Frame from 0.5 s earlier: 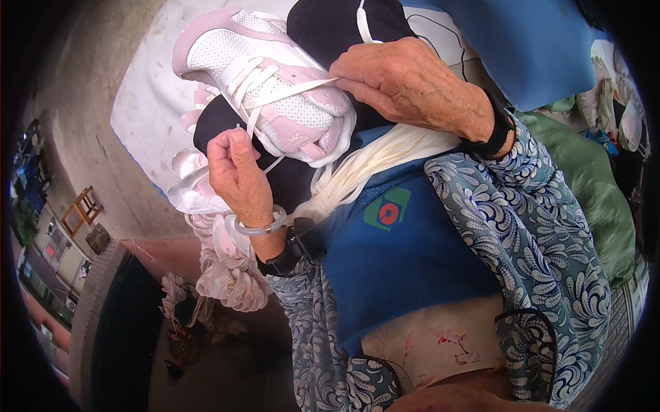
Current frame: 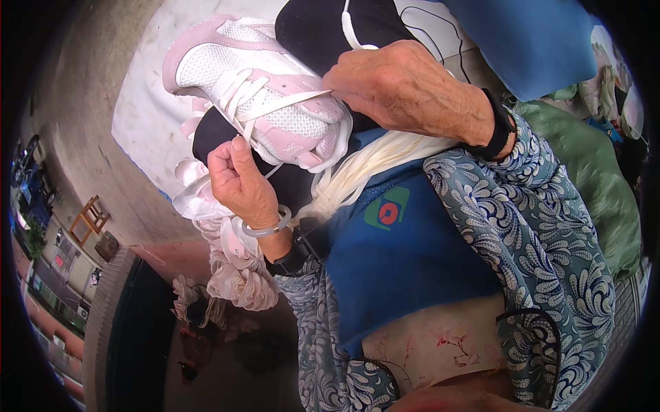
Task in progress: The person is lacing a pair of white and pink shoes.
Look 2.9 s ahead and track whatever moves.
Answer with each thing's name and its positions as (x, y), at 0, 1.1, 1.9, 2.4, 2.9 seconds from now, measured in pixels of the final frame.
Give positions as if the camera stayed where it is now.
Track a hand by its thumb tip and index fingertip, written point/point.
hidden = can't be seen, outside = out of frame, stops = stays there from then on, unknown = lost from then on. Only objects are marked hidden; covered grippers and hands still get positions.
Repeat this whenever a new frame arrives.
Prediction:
left hand: (236, 141)/(244, 148) (243, 136)/(249, 143) (246, 134)/(251, 141) (249, 133)/(253, 141) unknown

